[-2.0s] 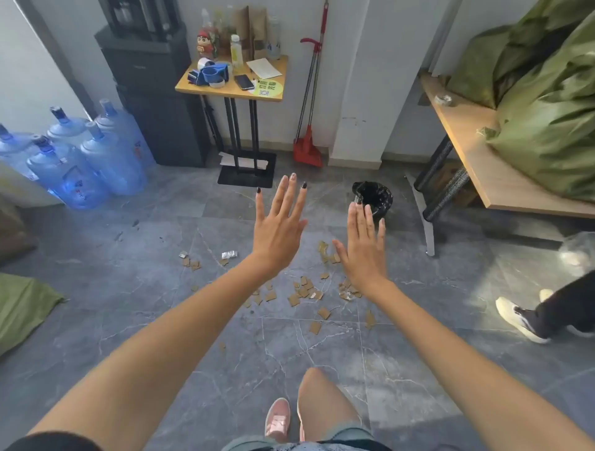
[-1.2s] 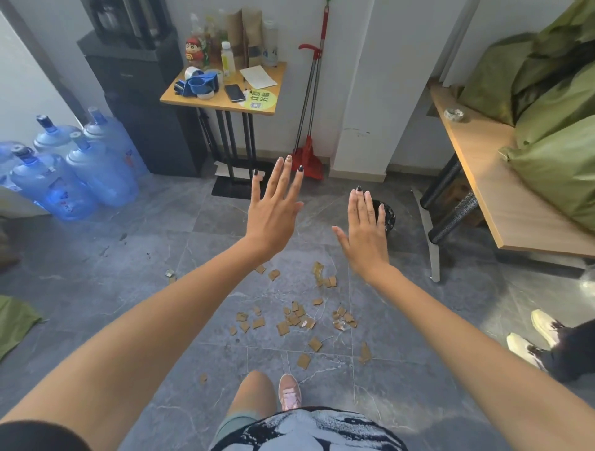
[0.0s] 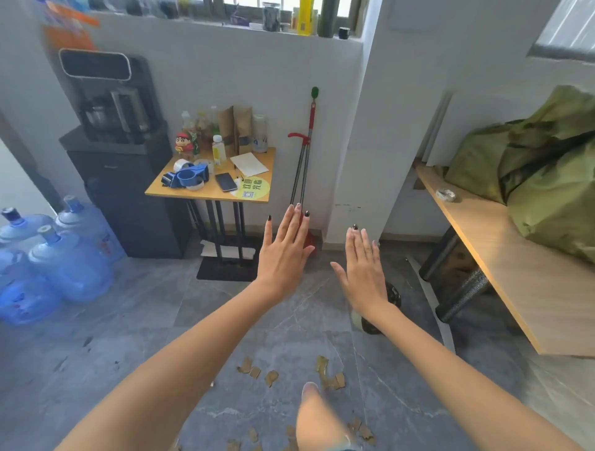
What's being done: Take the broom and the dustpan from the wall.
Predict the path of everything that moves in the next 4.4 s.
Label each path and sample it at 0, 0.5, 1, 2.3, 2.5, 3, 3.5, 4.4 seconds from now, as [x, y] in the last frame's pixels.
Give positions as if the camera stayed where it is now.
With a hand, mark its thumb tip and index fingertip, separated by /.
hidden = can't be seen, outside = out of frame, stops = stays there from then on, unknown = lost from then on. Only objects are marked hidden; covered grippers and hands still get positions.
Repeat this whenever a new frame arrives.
left hand: [311, 244]/[303, 213] [320, 196]/[310, 172] [337, 155]/[328, 135] [325, 127]/[317, 118] [327, 124]/[318, 116] [333, 115]/[322, 104] [329, 111]/[319, 98] [311, 115]/[306, 106]
right hand: [334, 258]/[353, 232] [335, 202]/[349, 187] [348, 165]/[363, 145] [332, 142]/[344, 119] [335, 134]/[348, 112] [341, 120]/[350, 101] [337, 116]/[345, 95] [319, 109]/[323, 102]

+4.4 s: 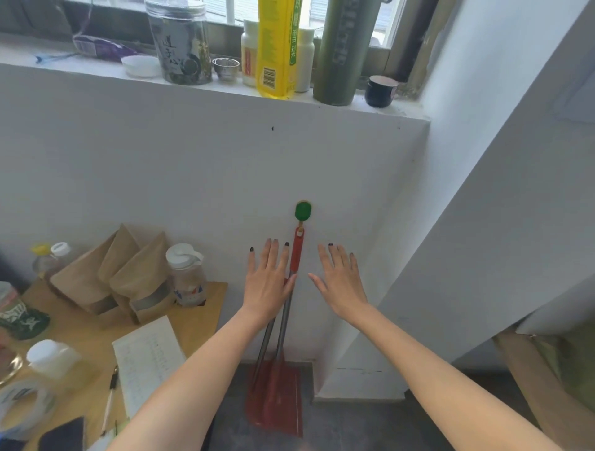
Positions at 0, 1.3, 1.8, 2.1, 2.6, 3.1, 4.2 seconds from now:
red broom with metal shaft: [285, 312] [288, 296] [280, 315] [284, 330] [301, 432] outside outside
red long-handled dustpan: [273, 395] [277, 347] [271, 370] [274, 393] outside outside outside
left hand: [292, 276]/[280, 250] [254, 311]/[262, 291] [260, 304]/[262, 280] [273, 316]/[262, 295] [300, 385]/[279, 375] outside outside
right hand: [311, 271]/[323, 244] [293, 249]/[293, 249] [288, 264]/[290, 263] [289, 274]/[292, 272] [301, 340]/[308, 340] [312, 445]/[321, 447] outside

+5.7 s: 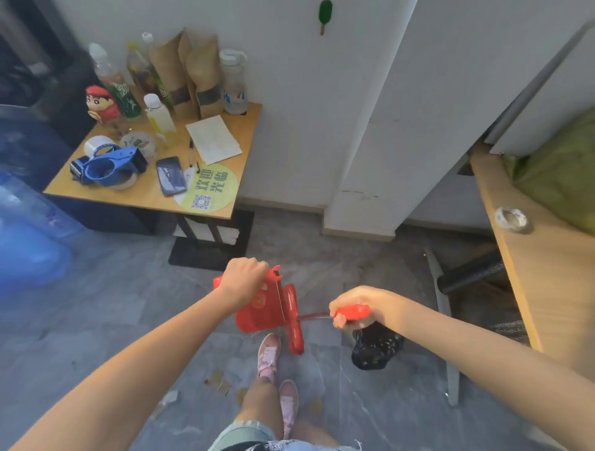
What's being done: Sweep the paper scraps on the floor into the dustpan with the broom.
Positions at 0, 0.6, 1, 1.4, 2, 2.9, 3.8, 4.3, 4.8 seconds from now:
red broom with metal shaft: [314, 316] [333, 363] [326, 378] [324, 406] outside outside outside outside outside
red long-handled dustpan: [259, 305] [258, 324] [234, 361] [231, 390] outside outside outside outside outside
pile of brown paper scraps: [228, 386] [228, 386] [228, 386] [228, 386] [228, 386] [228, 386] [228, 386] [228, 386] outside
left hand: [261, 285]/[256, 275] [258, 312]/[252, 304] [231, 341]/[226, 335] [227, 370]/[221, 360] [248, 449]/[239, 439] outside outside outside outside
right hand: [336, 318]/[340, 309] [358, 379]/[360, 377] [347, 394]/[348, 391] [350, 423]/[351, 425] outside outside outside outside outside

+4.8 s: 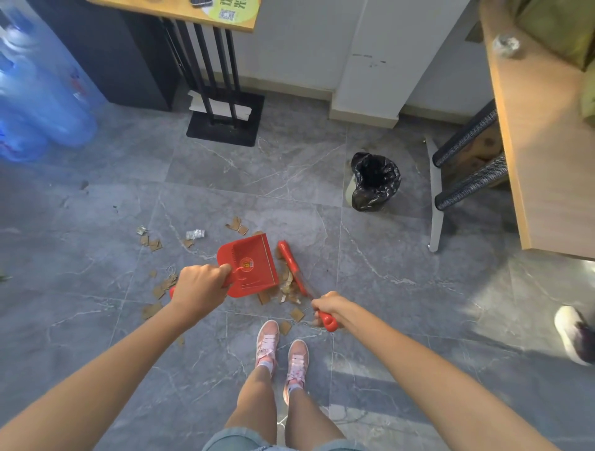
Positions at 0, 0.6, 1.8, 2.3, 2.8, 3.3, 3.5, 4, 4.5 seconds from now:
red broom with metal shaft: [306, 288] [378, 320] [262, 315] [289, 309] [226, 240] [190, 206] [212, 224] [258, 283] [241, 275]
red long-handled dustpan: [246, 265] [252, 289] [172, 310] [143, 316] [130, 306] [124, 278] [126, 274] [131, 300] [118, 325]
pile of brown paper scraps: [285, 288] [287, 316] [258, 286] stops
left hand: [224, 289]/[211, 289] [223, 306]/[213, 308] [144, 335]/[131, 334] [115, 319]/[110, 320] [96, 296]/[90, 306] [92, 274]/[84, 288] [94, 274]/[87, 288] [107, 312]/[108, 315] [91, 338]/[95, 338]
right hand: [317, 311]/[317, 307] [401, 343]/[402, 341] [278, 327]/[278, 325] [301, 312]/[300, 308] [243, 257]/[242, 254] [216, 229]/[213, 224] [236, 246]/[234, 245] [291, 312]/[289, 314] [279, 288]/[277, 289]

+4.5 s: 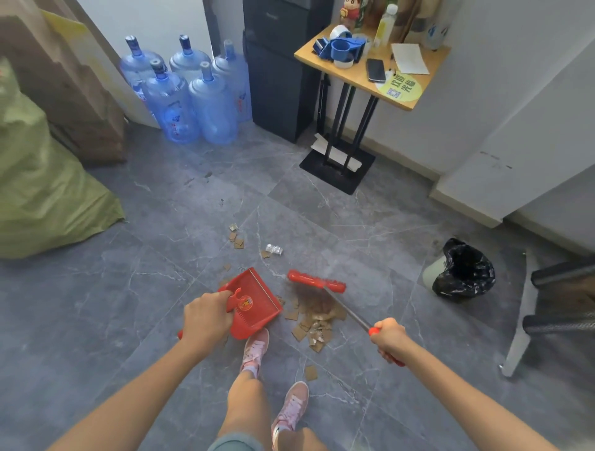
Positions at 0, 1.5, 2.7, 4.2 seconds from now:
red broom with metal shaft: [345, 308] [282, 252] [228, 270] [301, 315]
red long-handled dustpan: [248, 303] [205, 257] [133, 312] [181, 308]
left hand: [228, 305]/[228, 306] [189, 254]/[184, 258] [115, 314]/[112, 317] [151, 302]/[146, 308]
right hand: [380, 337]/[374, 337] [325, 277]/[319, 272] [267, 298]/[265, 295] [348, 355]/[341, 341]

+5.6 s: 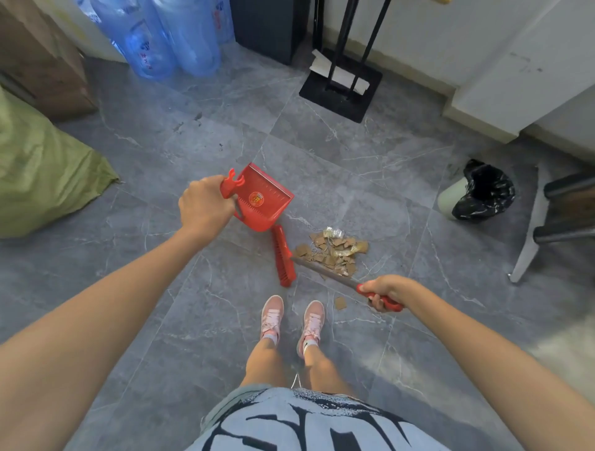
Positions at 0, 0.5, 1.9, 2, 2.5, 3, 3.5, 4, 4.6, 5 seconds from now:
red broom with metal shaft: [325, 272] [365, 279] [406, 260] [403, 256] [388, 248] [338, 232] [356, 248] [406, 242] [405, 256] [388, 255]
red long-handled dustpan: [258, 198] [293, 209] [319, 212] [323, 211] [322, 211] [311, 210] [308, 215] [320, 224] [322, 232] [329, 232]
pile of brown paper scraps: [334, 252] [334, 252] [334, 252] [334, 252] [360, 231] [333, 223] [318, 229] [331, 233] [333, 236] [338, 233]
left hand: [235, 196]/[229, 198] [268, 207]/[261, 207] [306, 206]/[304, 201] [305, 204]/[304, 200] [318, 204]/[313, 200] [303, 213]/[305, 210] [281, 215]/[285, 211] [281, 205]/[275, 203] [271, 214]/[265, 215] [278, 219]/[271, 221]
right hand: [359, 294]/[371, 299] [400, 309]/[405, 312] [409, 291]/[411, 288] [402, 287]/[408, 281] [382, 274]/[387, 274] [327, 262]/[336, 264] [374, 288]/[375, 286] [424, 280]/[425, 278] [425, 295]/[421, 292] [416, 295]/[407, 290]

